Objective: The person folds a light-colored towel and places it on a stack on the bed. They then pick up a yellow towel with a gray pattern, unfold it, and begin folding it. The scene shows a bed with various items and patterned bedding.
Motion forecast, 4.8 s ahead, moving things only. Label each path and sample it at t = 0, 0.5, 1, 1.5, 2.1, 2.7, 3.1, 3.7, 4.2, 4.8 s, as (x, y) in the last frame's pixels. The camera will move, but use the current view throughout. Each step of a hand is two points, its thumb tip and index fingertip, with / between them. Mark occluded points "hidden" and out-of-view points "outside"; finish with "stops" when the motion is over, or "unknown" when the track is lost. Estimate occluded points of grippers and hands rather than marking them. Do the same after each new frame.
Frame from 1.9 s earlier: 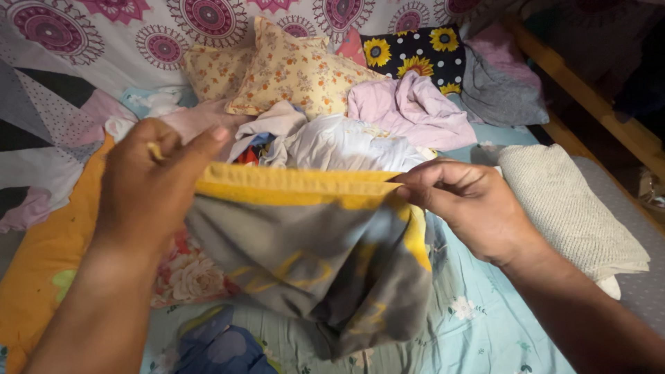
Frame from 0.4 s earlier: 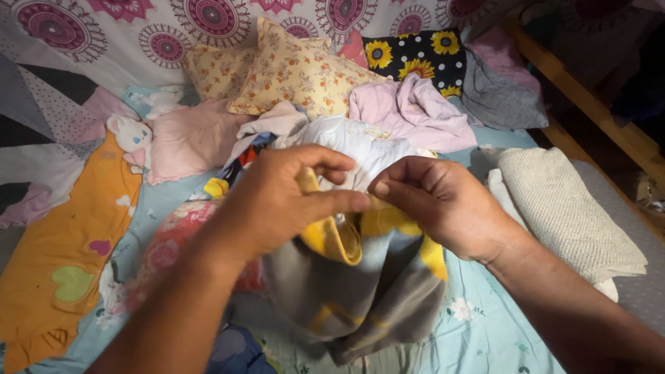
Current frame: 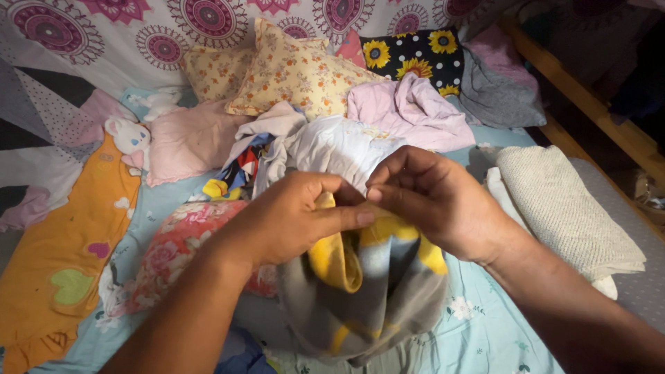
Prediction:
gray and yellow towel: (362, 278) (350, 281) (327, 260) (322, 258) (327, 266) (342, 283) (341, 283) (331, 275) (307, 256) (307, 248)
left hand: (369, 218)/(368, 217) (351, 203)/(346, 205) (305, 167)/(302, 169) (302, 164)/(299, 165) (294, 195)/(288, 185) (354, 217)/(346, 201) (337, 222)/(330, 220) (320, 213)/(310, 212) (288, 169)/(273, 165) (238, 164)/(219, 160)
right hand: (379, 196)/(374, 190) (372, 209)/(365, 205) (364, 226)/(359, 225) (357, 240)/(363, 222) (372, 216)/(374, 216) (362, 207)/(356, 207) (363, 217)/(357, 215) (356, 242)/(353, 235) (362, 242)/(363, 230) (374, 230)/(378, 226)

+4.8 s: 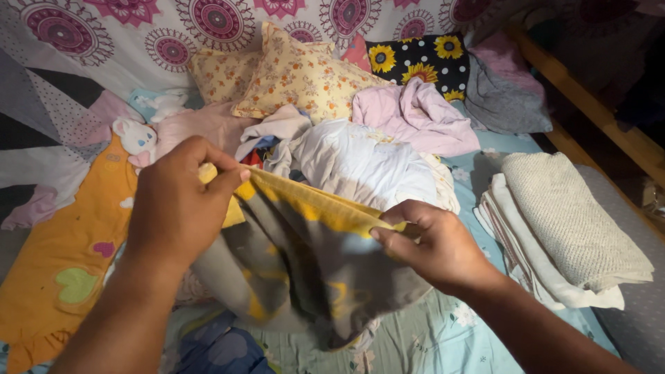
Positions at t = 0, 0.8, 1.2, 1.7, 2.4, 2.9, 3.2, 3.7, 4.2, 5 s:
gray and yellow towel: (312, 256) (318, 272) (322, 268) (330, 261) (333, 263) (331, 269) (355, 282) (370, 274) (363, 280) (363, 289)
left hand: (243, 171)/(225, 167) (240, 207)/(222, 207) (239, 205)/(222, 207) (240, 202)/(223, 204) (236, 199)/(219, 201) (247, 199)/(222, 177) (347, 237)/(356, 196) (342, 232)/(359, 187) (337, 244)/(342, 200) (351, 241)/(348, 241)
right hand: (378, 238)/(382, 233) (389, 224)/(399, 218) (392, 214)/(399, 213) (402, 199)/(403, 200) (400, 202)/(403, 199) (382, 215)/(402, 221) (365, 253)/(362, 241) (357, 237)/(365, 234) (352, 247)/(360, 245) (365, 246)/(383, 247)

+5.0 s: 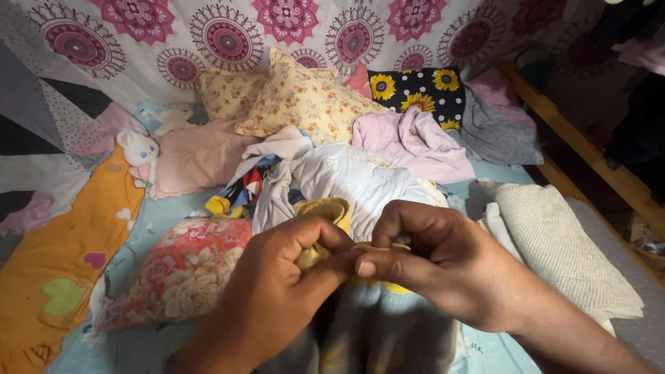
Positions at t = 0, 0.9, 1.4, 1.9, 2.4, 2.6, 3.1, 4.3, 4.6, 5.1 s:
gray and yellow towel: (364, 310) (334, 280) (329, 274) (338, 276) (331, 279) (325, 284) (349, 285) (334, 274) (343, 267) (355, 269)
left hand: (354, 261)/(351, 261) (312, 197)/(302, 200) (297, 190)/(285, 198) (301, 203)/(286, 210) (303, 201)/(287, 209) (297, 202)/(281, 210) (320, 230)/(312, 230) (216, 199)/(210, 212) (242, 212)/(240, 200) (307, 193)/(283, 180)
right hand: (368, 266)/(385, 269) (386, 250)/(410, 251) (400, 236)/(417, 240) (413, 209)/(414, 204) (409, 212)/(403, 201) (393, 240)/(378, 223) (427, 194)/(413, 194) (441, 179)/(417, 181) (436, 181)/(417, 181) (406, 192)/(407, 195)

